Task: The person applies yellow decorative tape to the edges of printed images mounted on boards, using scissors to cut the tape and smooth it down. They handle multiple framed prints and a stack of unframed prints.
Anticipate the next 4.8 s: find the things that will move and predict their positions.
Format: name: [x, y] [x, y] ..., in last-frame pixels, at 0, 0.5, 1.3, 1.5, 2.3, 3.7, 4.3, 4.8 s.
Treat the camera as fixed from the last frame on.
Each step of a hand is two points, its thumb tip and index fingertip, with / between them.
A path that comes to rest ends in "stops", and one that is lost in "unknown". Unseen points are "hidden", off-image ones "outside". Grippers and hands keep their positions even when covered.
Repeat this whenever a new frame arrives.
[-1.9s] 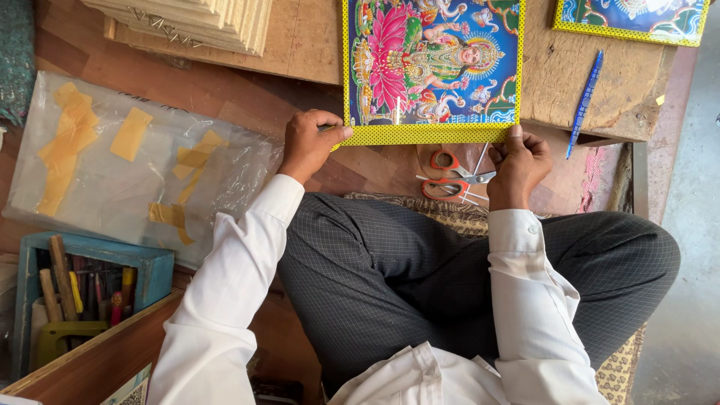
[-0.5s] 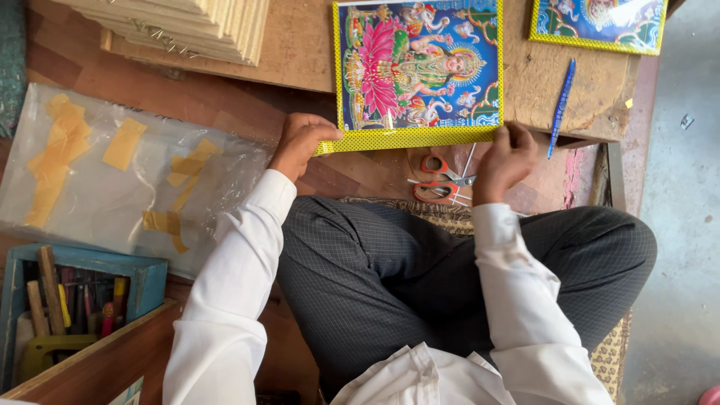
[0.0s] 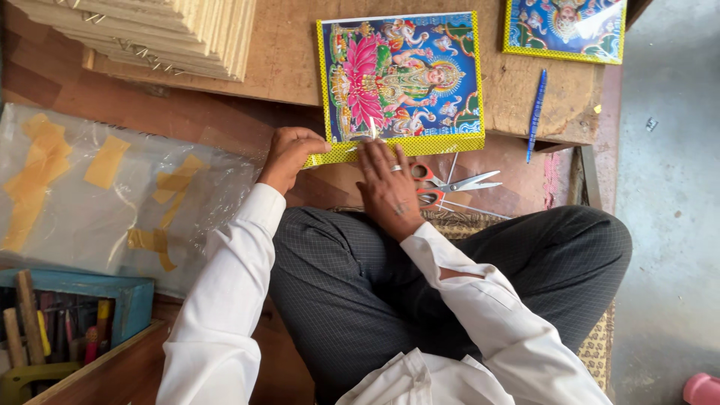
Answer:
goddess print board with yellow taped edges: [401, 79] [407, 94] [401, 92] [397, 96] [395, 97] [473, 122] [467, 160] [455, 149]
roll of yellow dotted tape: [308, 161] [313, 168] [318, 175] [320, 171] [323, 177] [305, 61] stops
slim blue cutter: [537, 114] [537, 114] [455, 145] [364, 181] [345, 196] [631, 122] stops
left hand: [326, 146]/[326, 146] [330, 156]/[330, 158] [327, 162]/[327, 155] [322, 166]/[323, 153] [320, 167]/[327, 154] [418, 167]/[418, 157] [414, 168]/[339, 132] [388, 137]/[380, 121]
right hand: [361, 185]/[364, 145] [493, 152]/[513, 137] [427, 186]/[431, 169] [354, 231]/[358, 199] [342, 233]/[341, 206] [497, 162]/[489, 148] [508, 149]/[498, 139] [535, 142]/[550, 88]

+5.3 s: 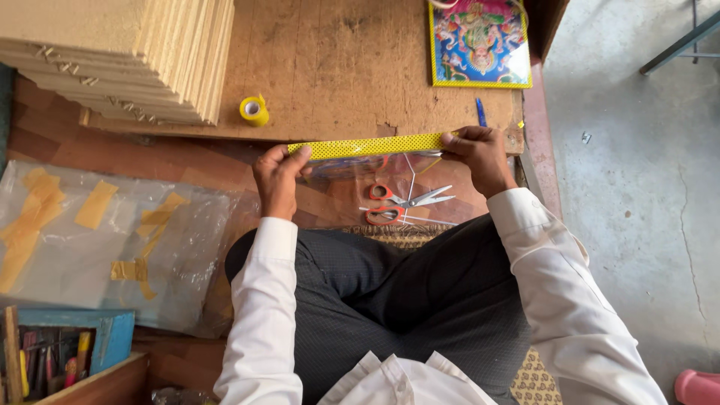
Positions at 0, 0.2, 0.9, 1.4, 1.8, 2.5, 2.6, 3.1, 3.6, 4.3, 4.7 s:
left hand: [306, 147]/[307, 149] [303, 144]/[304, 151] [301, 148]/[302, 161] [298, 145]/[301, 157] [305, 150]/[303, 143] [366, 154]/[372, 151] [359, 155]/[366, 151] [322, 150]/[302, 137] [311, 137]/[307, 139] [318, 142]/[310, 137] [304, 126]/[305, 136]
right hand: [444, 135]/[444, 141] [445, 133]/[446, 141] [411, 142]/[429, 115] [368, 143]/[386, 147] [372, 143]/[383, 146] [389, 158]/[385, 147] [394, 158]/[393, 148] [424, 141]/[446, 119] [444, 128]/[439, 127] [424, 146]/[439, 132] [437, 120]/[432, 122]

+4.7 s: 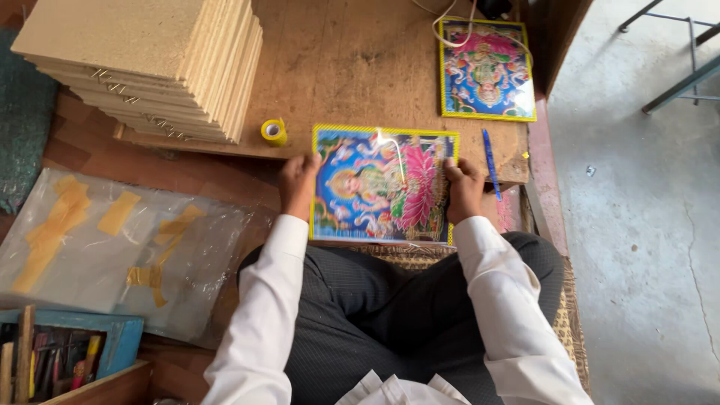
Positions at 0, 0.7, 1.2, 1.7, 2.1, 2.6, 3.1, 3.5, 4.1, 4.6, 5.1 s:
goddess print board with yellow taped edges: [384, 186] [366, 145] [363, 140] [361, 140] [361, 140] [361, 140] [357, 134] [359, 127] [358, 126] [355, 124] [349, 120]
roll of yellow dotted tape: [273, 132] [273, 132] [270, 130] [370, 199] [370, 206] [366, 210] [285, 203] [291, 203] [291, 202] [294, 210] [292, 197]
left hand: [316, 156]/[317, 166] [295, 150]/[286, 154] [281, 135]/[271, 124] [363, 207]/[365, 194] [369, 213]/[367, 205] [370, 217]/[357, 217] [308, 198]/[283, 204] [309, 183]/[304, 183] [308, 181]/[303, 180] [307, 192]/[295, 186] [298, 172]/[293, 174]
right hand: [447, 157]/[442, 157] [427, 176]/[420, 180] [396, 177]/[386, 186] [396, 185]/[385, 187] [382, 202]/[381, 199] [394, 196]/[395, 199] [424, 178]/[424, 185] [428, 170]/[427, 179] [427, 167]/[427, 177] [424, 164]/[425, 160] [420, 162]/[422, 159]

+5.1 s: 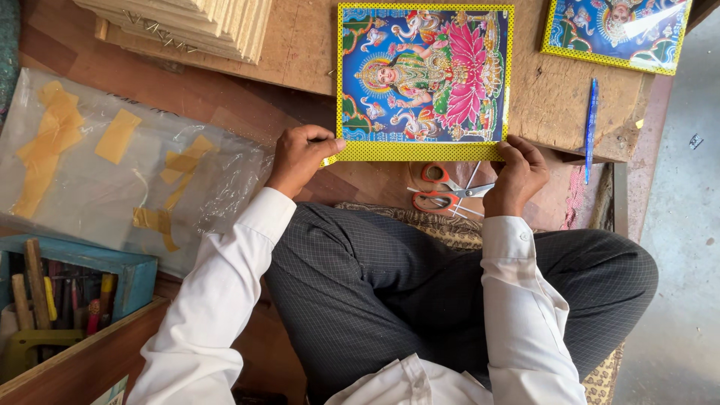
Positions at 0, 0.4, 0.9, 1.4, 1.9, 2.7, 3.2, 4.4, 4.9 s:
goddess print board with yellow taped edges: [424, 77] [421, 76] [422, 81] [426, 78] [423, 76] [417, 82] [413, 89] stops
roll of yellow dotted tape: [327, 156] [324, 158] [408, 288] [332, 157] [328, 154] [413, 244] [473, 309] [321, 180] [314, 169]
left hand: [342, 142]/[335, 141] [340, 143]/[335, 143] [431, 280]/[418, 265] [351, 141]/[339, 139] [341, 141]/[332, 141] [430, 250]/[419, 226] [491, 308]/[484, 285] [336, 177]/[333, 171] [329, 162]/[318, 157]
right hand: [505, 143]/[509, 138] [504, 143]/[507, 138] [504, 146]/[508, 135] [508, 148]/[511, 138] [503, 142]/[508, 134] [451, 132]/[481, 97] [439, 141]/[460, 79] [441, 152]/[466, 87] [432, 159]/[459, 81]

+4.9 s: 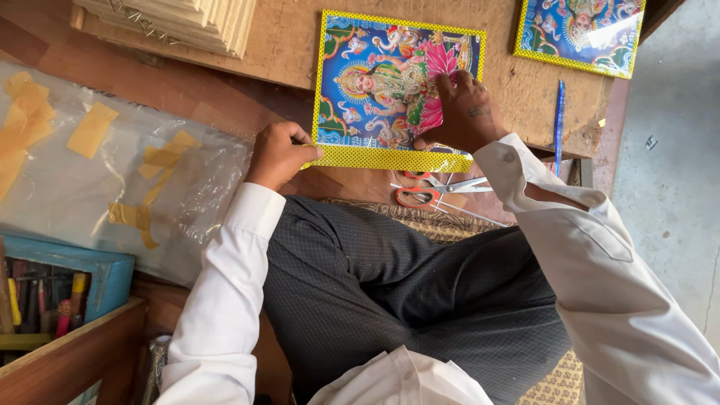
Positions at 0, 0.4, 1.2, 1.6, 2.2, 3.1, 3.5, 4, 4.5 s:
goddess print board with yellow taped edges: [398, 84] [399, 85] [398, 93] [400, 93] [394, 89] [399, 92] [404, 97] [405, 99] [405, 104]
roll of yellow dotted tape: [304, 159] [305, 155] [307, 169] [314, 170] [301, 164] [481, 293] [466, 329] [333, 339] [336, 350]
left hand: [319, 151]/[307, 147] [320, 147]/[306, 142] [323, 160]/[319, 149] [330, 159]/[323, 140] [316, 152]/[319, 136] [512, 338]/[518, 313] [507, 360]/[516, 330] [384, 370]/[372, 316] [327, 146]/[318, 144]
right hand: [417, 149]/[440, 76] [427, 151]/[440, 77] [446, 151]/[475, 93] [454, 138]/[471, 147] [469, 125]/[468, 135] [457, 139]/[462, 145] [472, 138]/[469, 144] [492, 174]/[492, 167] [487, 139]/[475, 146]

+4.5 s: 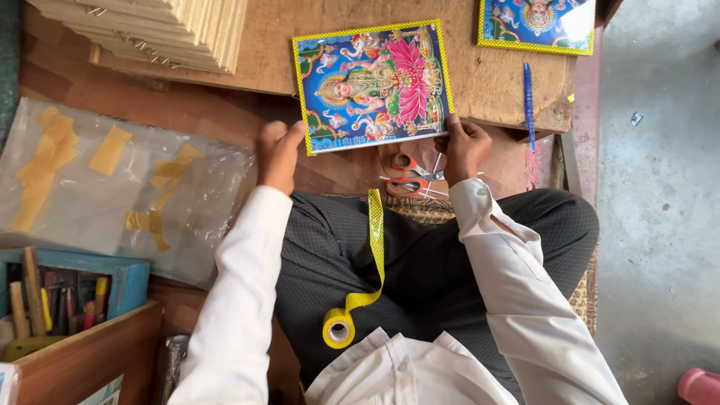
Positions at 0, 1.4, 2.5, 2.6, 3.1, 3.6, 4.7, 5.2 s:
goddess print board with yellow taped edges: [374, 87] [368, 71] [369, 60] [371, 60] [373, 67] [377, 66] [427, 183] [420, 184]
left hand: [306, 128]/[300, 130] [309, 107]/[312, 116] [303, 100]/[304, 98] [303, 101]/[305, 100] [308, 101]/[301, 93] [310, 100]/[306, 93] [408, 177]/[410, 148] [408, 171]/[403, 155]
right hand: [454, 113]/[446, 122] [400, 151]/[430, 109] [383, 74]/[431, 38] [384, 76]/[431, 39] [450, 97]/[461, 87] [450, 102]/[451, 101] [473, 166]/[460, 143] [434, 167]/[423, 157]

